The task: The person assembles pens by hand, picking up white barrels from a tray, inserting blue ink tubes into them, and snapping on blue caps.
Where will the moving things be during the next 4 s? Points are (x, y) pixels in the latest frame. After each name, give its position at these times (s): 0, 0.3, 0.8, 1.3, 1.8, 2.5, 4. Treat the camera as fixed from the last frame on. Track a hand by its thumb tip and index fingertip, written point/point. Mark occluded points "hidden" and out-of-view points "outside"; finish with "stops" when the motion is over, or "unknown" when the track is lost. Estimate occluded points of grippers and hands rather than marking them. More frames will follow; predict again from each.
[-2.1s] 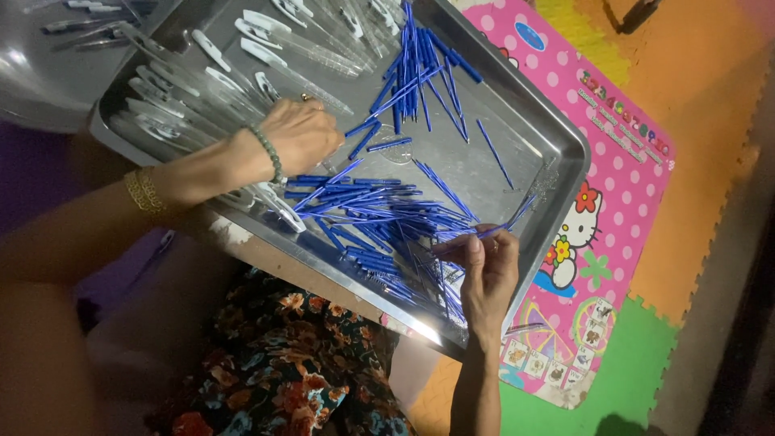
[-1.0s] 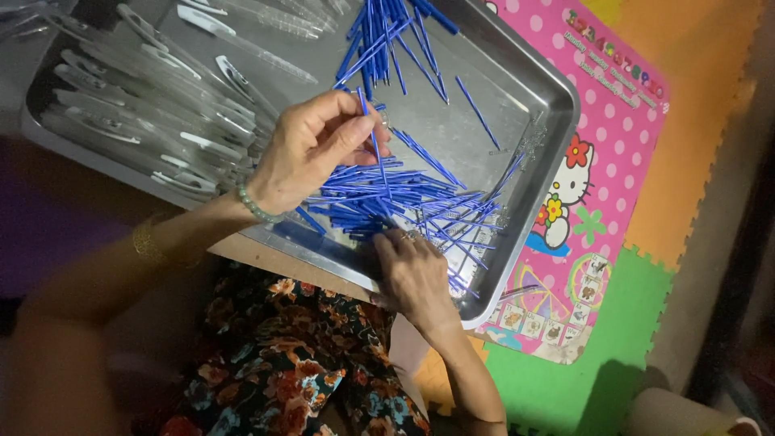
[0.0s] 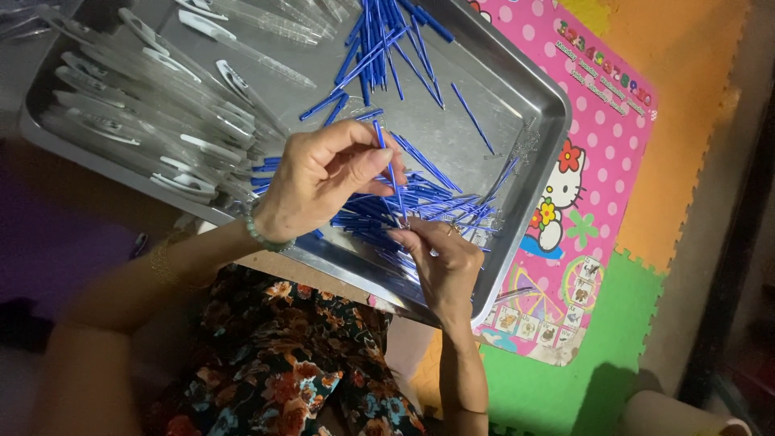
thin blue ink tube: (390, 172) (396, 179) (381, 199) (470, 204) (506, 191) (533, 202) hidden
clear pen barrel with white clip: (254, 101) (254, 101) (254, 101) (248, 90) (363, 188) (379, 210) (331, 180)
left hand: (387, 157)/(398, 157) (395, 167)/(406, 168) (396, 199)/(407, 193) (310, 140)/(309, 142) (340, 183)/(348, 173) (371, 211)/(388, 201) (331, 197)/(351, 176)
right hand: (393, 230)/(402, 226) (395, 229)/(401, 226) (390, 223)/(393, 219) (433, 214)/(425, 202) (457, 194)/(450, 189) (471, 203)/(471, 194) (375, 186)/(374, 111)

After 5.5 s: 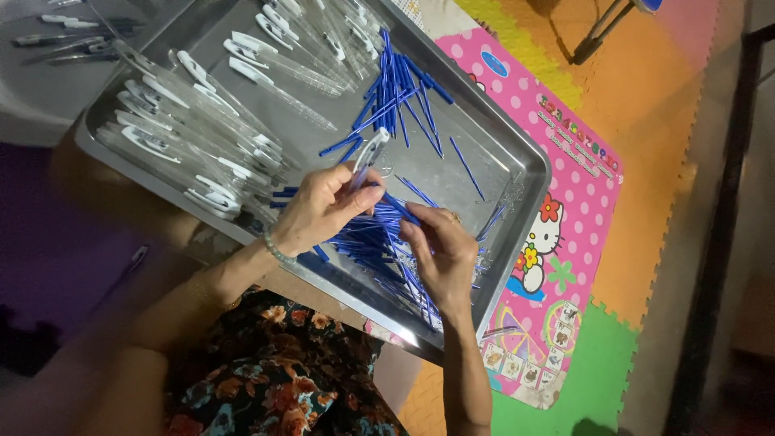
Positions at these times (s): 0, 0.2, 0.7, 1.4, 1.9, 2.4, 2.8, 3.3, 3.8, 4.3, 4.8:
clear pen barrel with white clip: (363, 167) (371, 178) (386, 203) (384, 219) (389, 226) (390, 226) (388, 223) (388, 229) (387, 231) (391, 231) (409, 236)
blue pen cap: (401, 210) (412, 213) (401, 230) (457, 216) (458, 224) (458, 225) (465, 221) (456, 226) (452, 229) (450, 227) (456, 238)
left hand: (379, 194)/(382, 189) (384, 201)/(390, 196) (393, 217)/(399, 214) (390, 223)/(412, 204) (396, 231)/(418, 215) (394, 233)/(417, 218) (391, 228)/(417, 211) (392, 235)/(416, 220) (389, 236)/(412, 224) (395, 235)/(419, 222) (408, 243)/(430, 232)
right hand: (405, 224)/(408, 206) (421, 224)/(424, 205) (401, 245)/(403, 223) (450, 216)/(453, 206) (437, 226)/(442, 219) (445, 225)/(444, 220) (465, 220)/(469, 212) (451, 228)/(455, 209) (443, 229)/(450, 218) (446, 232)/(465, 210) (460, 242)/(455, 227)

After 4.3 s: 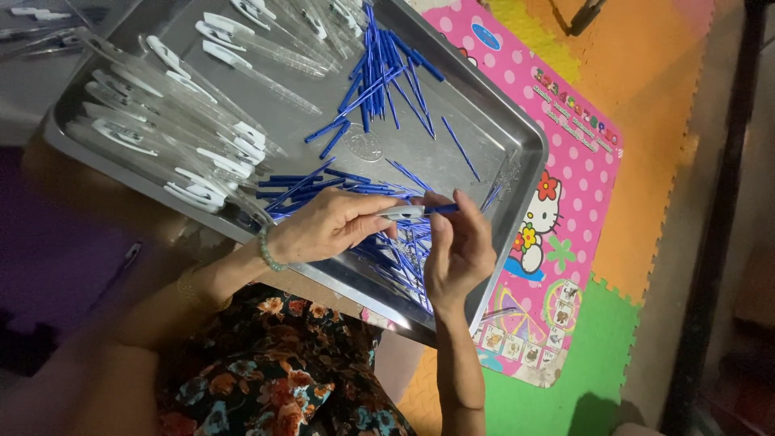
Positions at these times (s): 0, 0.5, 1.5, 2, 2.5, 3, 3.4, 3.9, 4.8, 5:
clear pen barrel with white clip: (381, 216) (400, 220) (263, 130) hidden hidden hidden hidden hidden hidden hidden
thin blue ink tube: hidden hidden hidden hidden hidden (434, 181) (482, 208) (491, 212) (431, 200) (432, 200)
left hand: (386, 220)/(411, 205) (400, 227)/(422, 215) (266, 166)/(289, 158) unknown
right hand: (438, 215)/(457, 190) (452, 224)/(448, 208) (479, 233)/(489, 199) (440, 229)/(442, 219) (435, 198)/(433, 191) (451, 208)/(453, 197) (462, 217)/(464, 211) (460, 211)/(470, 207) (457, 227)/(454, 214) (465, 228)/(459, 216)

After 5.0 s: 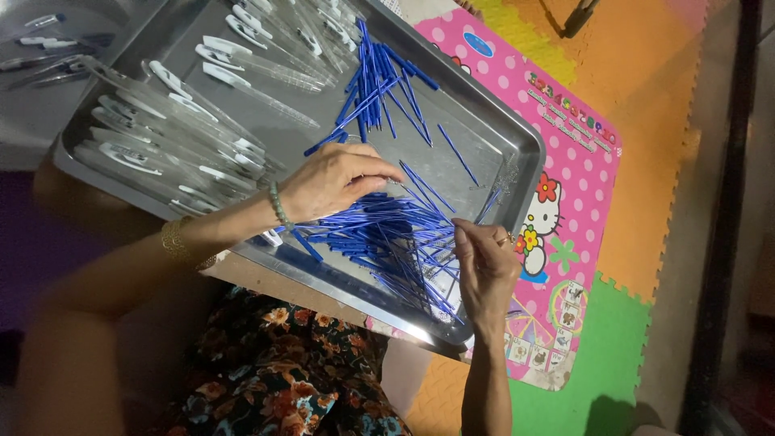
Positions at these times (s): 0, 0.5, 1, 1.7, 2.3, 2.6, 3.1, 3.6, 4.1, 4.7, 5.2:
thin blue ink tube: (429, 207) (413, 211) (340, 155) (163, 18) (357, 135) (410, 198) hidden hidden hidden hidden hidden
clear pen barrel with white clip: (259, 94) (259, 94) (259, 94) (319, 138) (375, 217) (383, 238) (376, 227) (344, 221) (365, 214) (373, 242) (378, 248)
blue pen cap: hidden hidden hidden hidden hidden hidden hidden hidden (412, 186) (426, 236) (444, 234)
left hand: (382, 182)/(401, 180) (381, 210)/(399, 206) (363, 202)/(367, 201) (228, 85)/(233, 71) (368, 182)/(368, 174) (395, 217)/(405, 210) (379, 231)/(390, 200) (352, 222)/(365, 185) (366, 219)/(387, 194) (387, 250)/(406, 224) (388, 250)/(418, 229)
right hand: (462, 233)/(456, 222) (446, 236)/(441, 232) (411, 187)/(438, 143) (322, 154)/(324, 145) (373, 229)/(372, 222) (374, 243)/(378, 235) (389, 239)/(393, 226) (374, 192)/(371, 182) (419, 200)/(411, 185) (447, 242)/(436, 236) (444, 238)/(447, 222)

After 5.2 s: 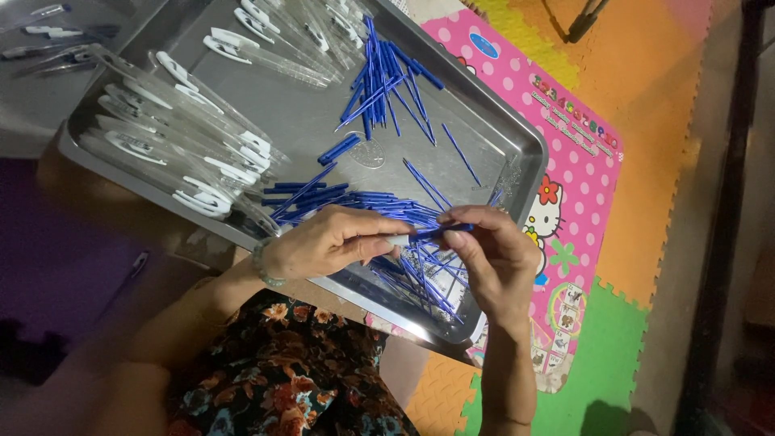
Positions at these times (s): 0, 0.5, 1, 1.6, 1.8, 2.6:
clear pen barrel with white clip: (375, 243) (373, 237) (373, 234) (370, 232) stops
blue pen cap: (442, 230) (437, 232) (440, 229) (429, 226) (427, 225) (434, 222)
right hand: (442, 235)/(445, 219) (434, 229)/(446, 222) (442, 223)/(457, 228) (428, 218)/(437, 215) (419, 218)/(431, 217) (445, 210)/(460, 219)

